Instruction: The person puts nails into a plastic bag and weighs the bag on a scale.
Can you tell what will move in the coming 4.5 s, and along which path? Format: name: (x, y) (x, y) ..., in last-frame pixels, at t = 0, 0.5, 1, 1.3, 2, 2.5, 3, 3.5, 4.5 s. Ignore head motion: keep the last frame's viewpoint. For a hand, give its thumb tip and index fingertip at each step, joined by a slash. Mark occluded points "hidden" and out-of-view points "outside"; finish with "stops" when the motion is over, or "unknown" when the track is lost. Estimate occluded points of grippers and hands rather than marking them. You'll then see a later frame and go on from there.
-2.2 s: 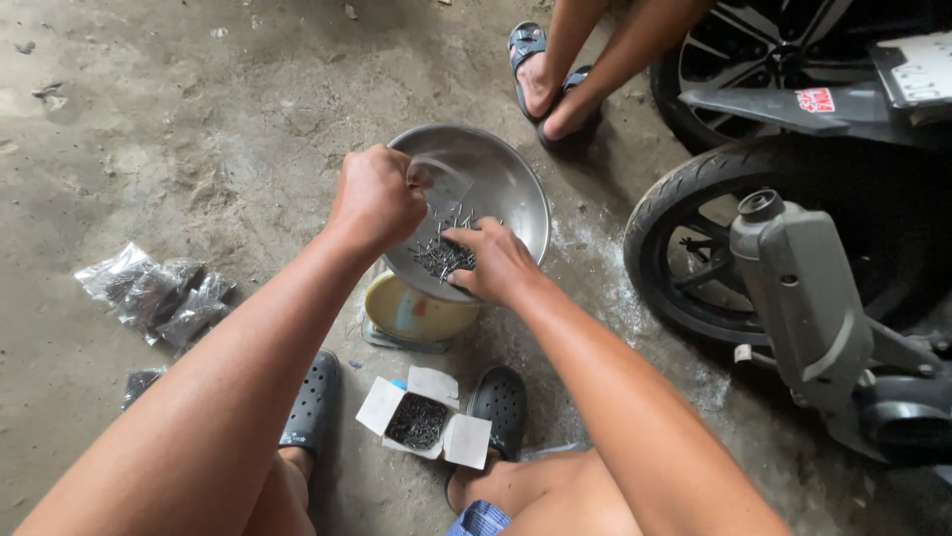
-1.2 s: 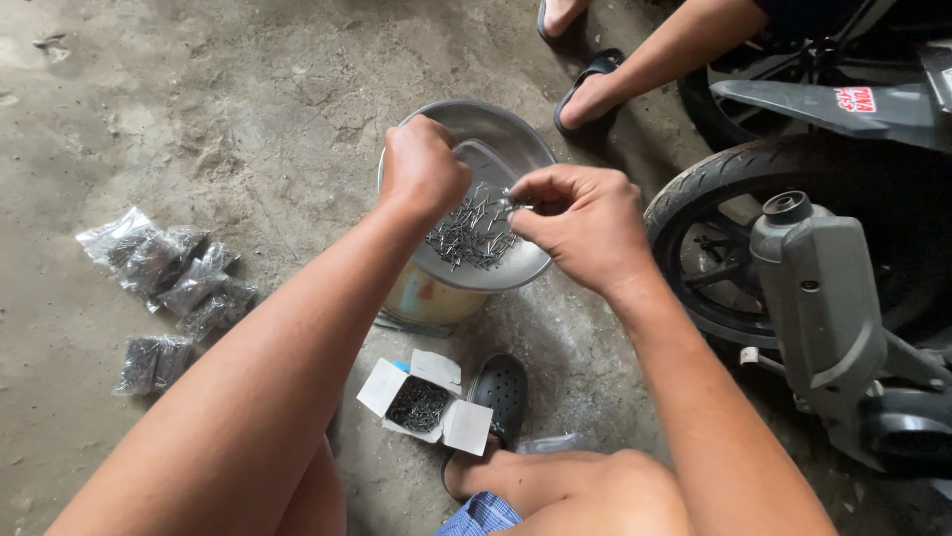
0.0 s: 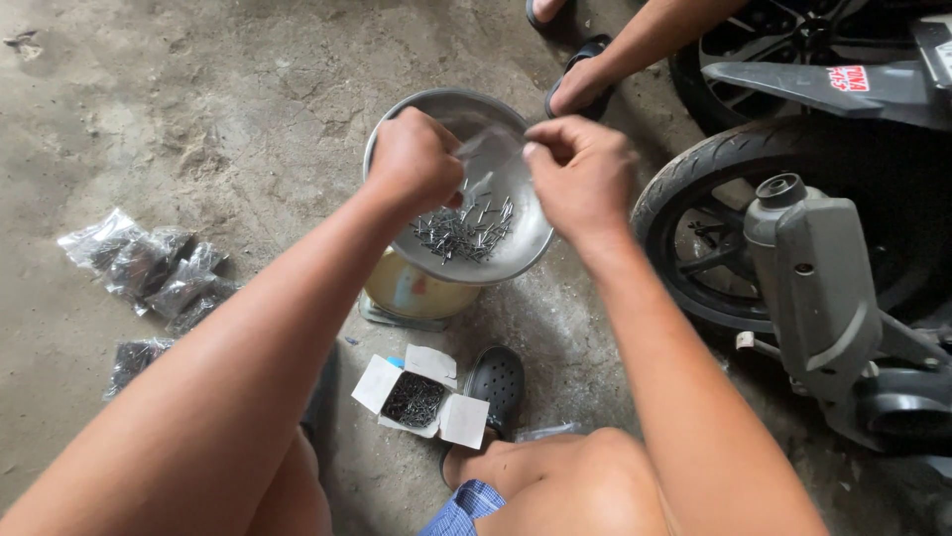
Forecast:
clear plastic bag: (473, 161) (453, 156) (449, 162) (455, 165) (482, 174) (473, 175) (459, 172) (450, 147) (443, 206)
bunch of small nails: (463, 231) (441, 231) (473, 238) (496, 219) (496, 162) (484, 179) (464, 242) (447, 227) (482, 242)
left hand: (448, 174)/(455, 177) (428, 152)/(440, 151) (428, 156)/(431, 173) (428, 155)/(435, 168) (469, 173)/(475, 190) (460, 172)/(467, 193) (444, 144)/(449, 163) (442, 127)/(446, 147) (433, 180)/(449, 171)
right hand: (527, 153)/(518, 137) (445, 249)/(434, 222) (480, 250)/(464, 235) (495, 229)/(481, 211) (507, 172)/(500, 146) (500, 173)/(472, 154) (516, 229)/(495, 216) (443, 241)/(440, 217) (466, 236)/(467, 225)

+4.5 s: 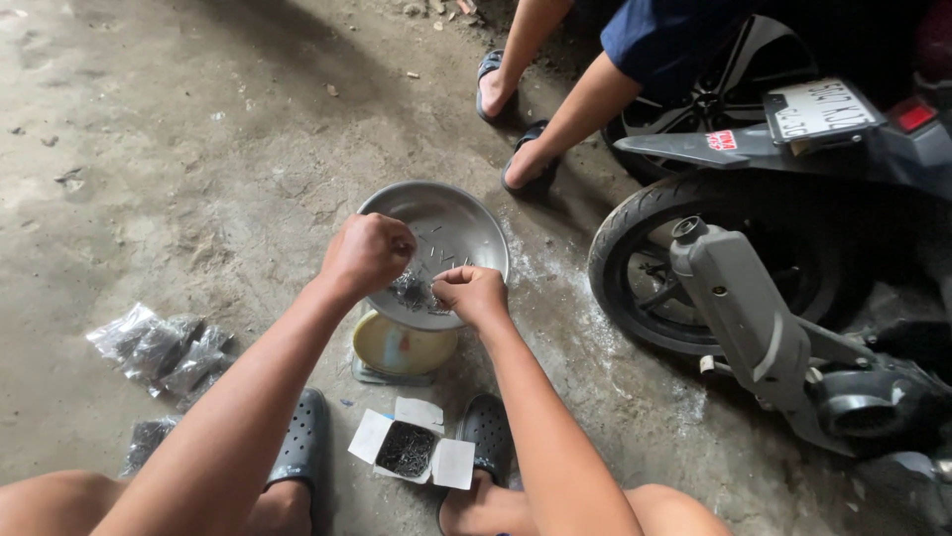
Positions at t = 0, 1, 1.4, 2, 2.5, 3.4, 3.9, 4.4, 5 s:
clear plastic bag: (412, 268) (431, 267) (430, 260) (424, 252) (396, 233) (385, 244) (397, 252) (387, 261) (400, 269)
bunch of small nails: (440, 290) (432, 260) (406, 296) (406, 296) (436, 290) (418, 302) (431, 305) (442, 288) (430, 235)
left hand: (402, 248)/(414, 240) (417, 246)/(421, 263) (414, 243)/(417, 256) (389, 244)/(416, 246) (374, 256)/(369, 230) (346, 258)/(357, 242) (358, 257)/(368, 241) (340, 261)/(361, 250) (351, 260)/(380, 248)
right hand: (435, 291)/(436, 282) (437, 258)/(436, 249) (443, 287)/(432, 277) (443, 226)/(446, 214) (441, 303)/(438, 284) (425, 257)/(409, 246) (425, 317)/(423, 307) (445, 291)/(445, 281) (434, 239)/(428, 228)

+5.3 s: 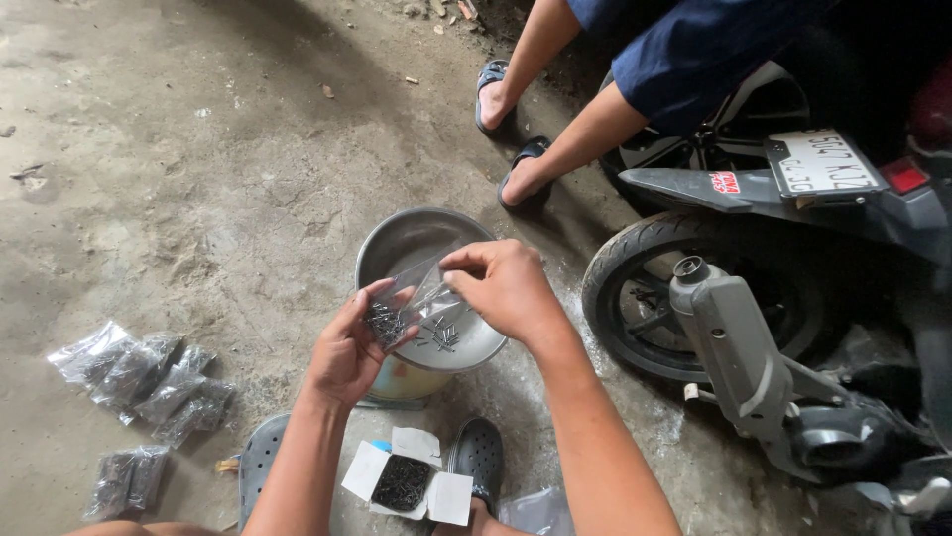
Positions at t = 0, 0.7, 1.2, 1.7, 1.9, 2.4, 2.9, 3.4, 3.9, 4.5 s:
clear plastic bag: (412, 304) (411, 293) (404, 275) (405, 279) (410, 279) (412, 291) (421, 302) (396, 289) (381, 287) (371, 284)
bunch of small nails: (442, 278) (438, 332) (421, 329) (424, 329) (424, 329) (473, 304) (454, 271) (428, 333) (428, 333) (412, 324)
left hand: (360, 294)/(389, 280) (349, 291)/(384, 277) (383, 324)/(377, 269) (387, 327)/(379, 268) (394, 329)/(380, 271) (363, 297)/(382, 278) (369, 296)/(397, 284) (334, 291)/(371, 282) (321, 290)/(359, 282) (311, 289)/(348, 280)
right hand: (457, 275)/(442, 261) (461, 325)/(453, 313) (415, 340)/(412, 327) (419, 342)/(418, 329) (423, 340)/(418, 334) (468, 306)/(474, 294) (456, 278)/(450, 265) (481, 289)/(474, 278) (477, 304)/(465, 289) (424, 293)/(407, 283)

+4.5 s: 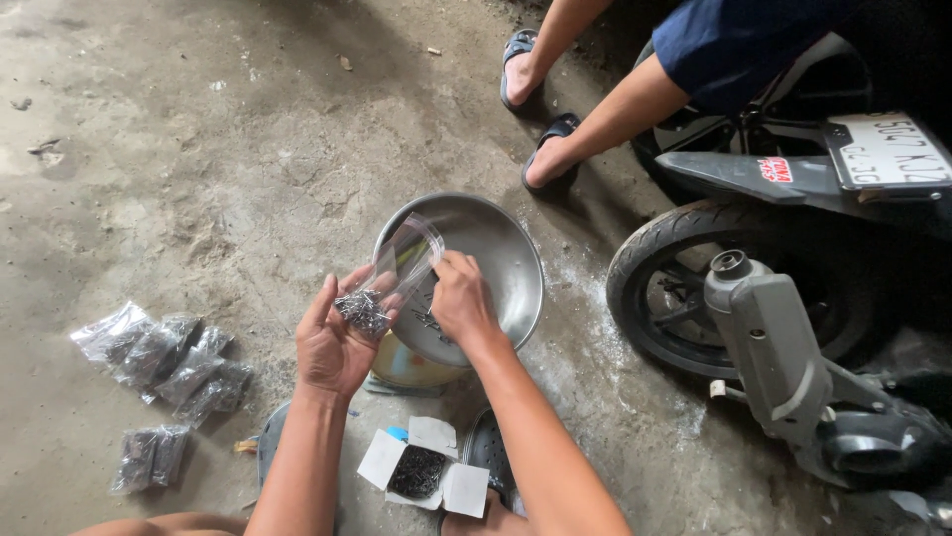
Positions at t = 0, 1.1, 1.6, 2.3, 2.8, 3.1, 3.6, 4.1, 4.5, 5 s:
clear plastic bag: (390, 275) (395, 276) (411, 283) (421, 282) (430, 307) (435, 287) (428, 281) (421, 278) (423, 282) (426, 298)
bunch of small nails: (431, 317) (464, 324) (460, 324) (494, 298) (458, 278) (461, 339) (460, 327) (455, 327) (499, 291) (460, 274)
left hand: (328, 280)/(367, 270) (333, 279)/(371, 269) (351, 282)/(384, 274) (367, 282)/(391, 271) (390, 291)/(418, 279) (370, 285)/(403, 269) (379, 294)/(393, 266) (377, 293)/(386, 268) (376, 289)/(390, 269) (380, 288)/(402, 272)
right hand: (444, 283)/(427, 271) (453, 335)/(455, 312) (457, 335)/(453, 323) (492, 304)/(495, 288) (467, 279)/(455, 263) (506, 258)/(494, 237) (455, 344)/(453, 313) (456, 333)/(452, 326) (494, 294)/(497, 281) (471, 268)/(461, 250)

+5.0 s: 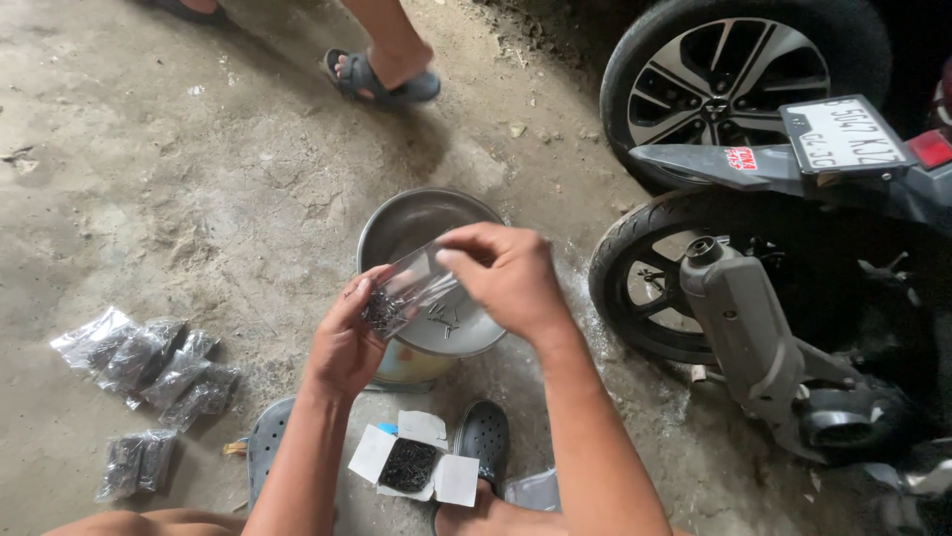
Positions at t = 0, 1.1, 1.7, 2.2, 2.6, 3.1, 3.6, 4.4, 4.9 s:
bunch of small nails: (439, 259) (443, 321) (479, 251) (449, 327) (445, 328) (443, 327) (482, 267) (442, 330) (439, 325)
right hand: (450, 254)/(440, 237) (448, 324)/(447, 323) (476, 261)/(474, 250) (471, 310)/(464, 299) (450, 334)/(447, 325) (452, 332)/(455, 338) (474, 273)/(477, 271) (443, 334)/(450, 323) (447, 327)/(453, 340)

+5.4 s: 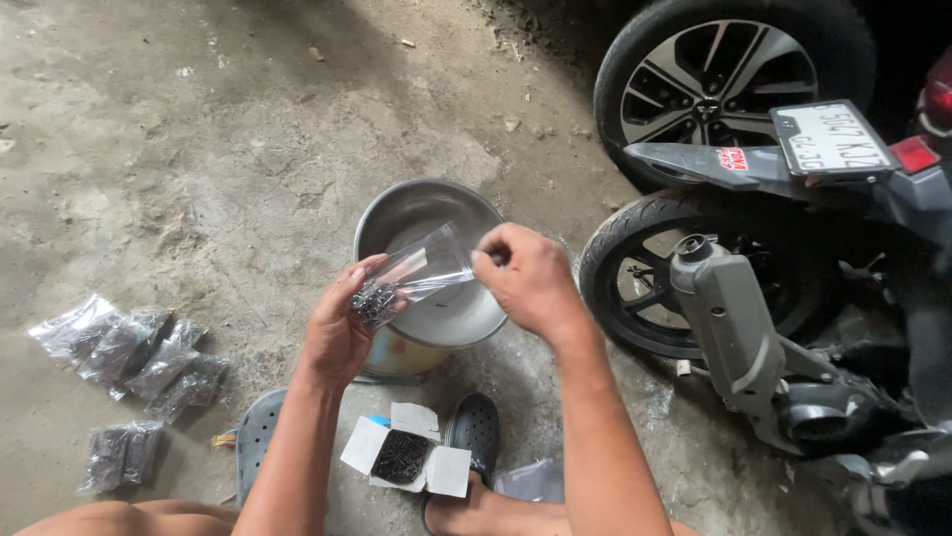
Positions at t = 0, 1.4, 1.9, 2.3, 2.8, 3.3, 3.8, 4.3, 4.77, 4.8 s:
clear plastic bag: (414, 272) (429, 276) (483, 260) (513, 276) (546, 269) (522, 267) (530, 268) (516, 271) (523, 243) (525, 241)
bunch of small nails: (478, 256) (386, 303) (462, 292) (515, 315) (543, 322) (508, 315) (525, 307) (516, 304) (522, 289) (524, 287)
left hand: (359, 272)/(380, 257) (372, 273)/(393, 256) (443, 261)/(459, 236) (509, 317)/(504, 272) (524, 318)/(515, 304) (514, 288)/(510, 275) (517, 268)/(515, 262) (509, 284)/(508, 263) (509, 311)/(511, 262) (509, 309)/(509, 259)
right hand: (471, 262)/(476, 262) (492, 244)/(492, 226) (486, 264)/(480, 257) (534, 279)/(525, 280) (512, 341)/(513, 281) (525, 292)/(513, 278) (540, 266)/(526, 272) (518, 314)/(517, 271) (523, 310)/(532, 263) (524, 307)/(533, 261)

